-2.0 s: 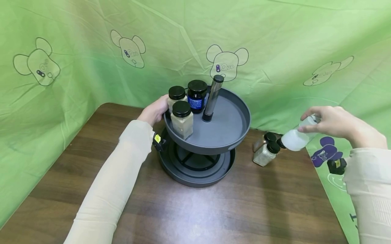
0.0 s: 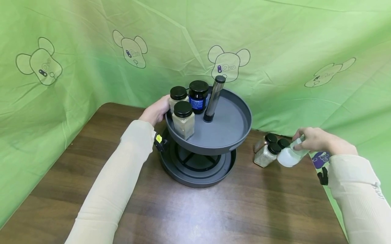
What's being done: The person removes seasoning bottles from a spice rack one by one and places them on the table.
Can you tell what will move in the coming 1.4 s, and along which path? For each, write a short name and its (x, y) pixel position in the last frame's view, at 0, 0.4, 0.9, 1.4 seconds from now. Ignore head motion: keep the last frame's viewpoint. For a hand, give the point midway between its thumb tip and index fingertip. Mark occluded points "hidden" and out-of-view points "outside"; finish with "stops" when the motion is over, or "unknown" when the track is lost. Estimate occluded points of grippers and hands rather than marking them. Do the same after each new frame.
white seasoning bottle with pale green cap: (293, 152) (291, 154) (288, 156) (285, 158)
right hand: (301, 145) (298, 147) (295, 150) (293, 153)

